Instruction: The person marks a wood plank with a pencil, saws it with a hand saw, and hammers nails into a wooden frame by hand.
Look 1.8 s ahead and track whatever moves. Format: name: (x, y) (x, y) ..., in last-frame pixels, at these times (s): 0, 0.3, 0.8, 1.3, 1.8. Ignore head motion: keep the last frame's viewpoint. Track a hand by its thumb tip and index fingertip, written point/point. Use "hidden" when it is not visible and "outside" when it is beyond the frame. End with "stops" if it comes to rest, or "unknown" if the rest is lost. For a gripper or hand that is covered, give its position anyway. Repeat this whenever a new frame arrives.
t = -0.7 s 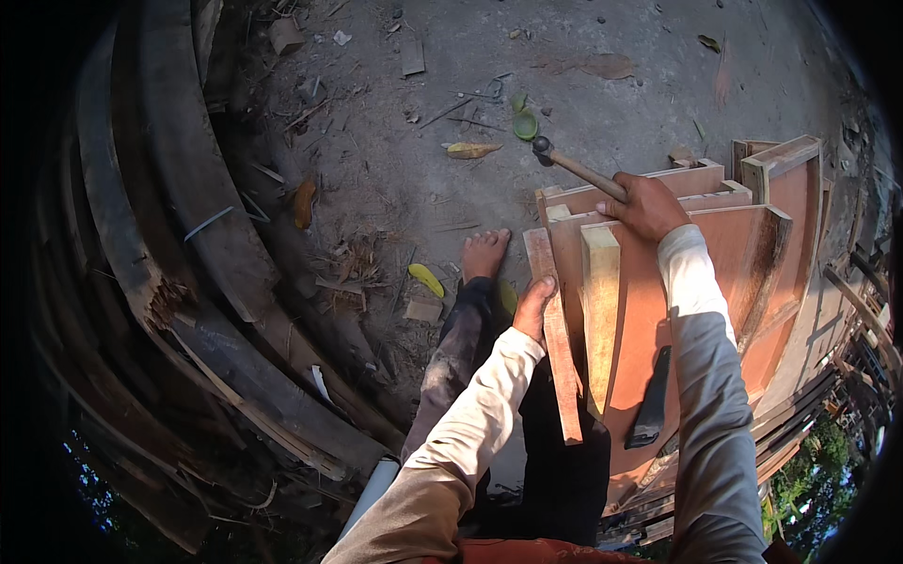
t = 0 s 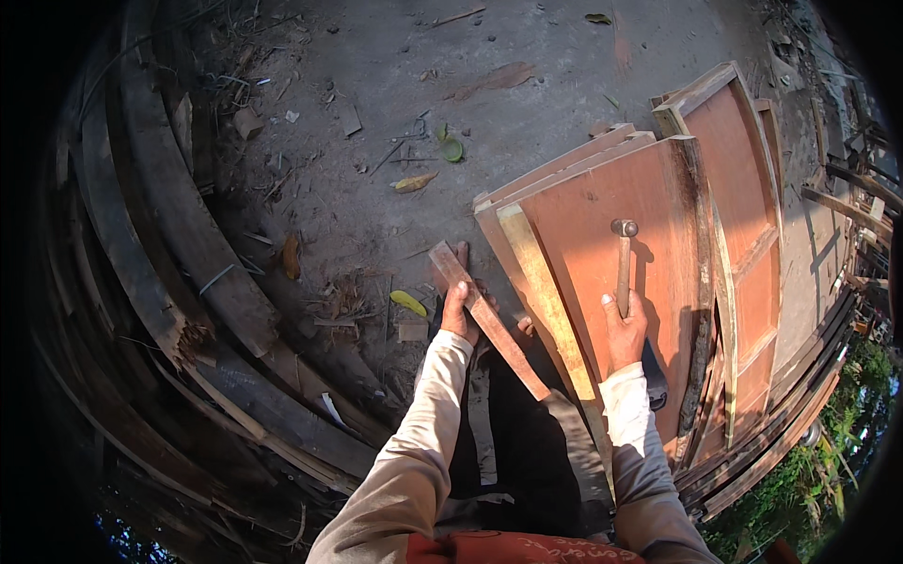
short reddish wood plank: (488, 321) (530, 369) (649, 385) (660, 179) (661, 144)
wooden-handled hammer: (624, 268) (609, 296) stops
left hand: (461, 285)/(471, 268) (492, 333)/(541, 302) (667, 359)/(653, 336) (696, 137)/(667, 143) (699, 139)/(670, 127)
right hand: (604, 297)/(615, 292) (627, 335)/(640, 322) unknown

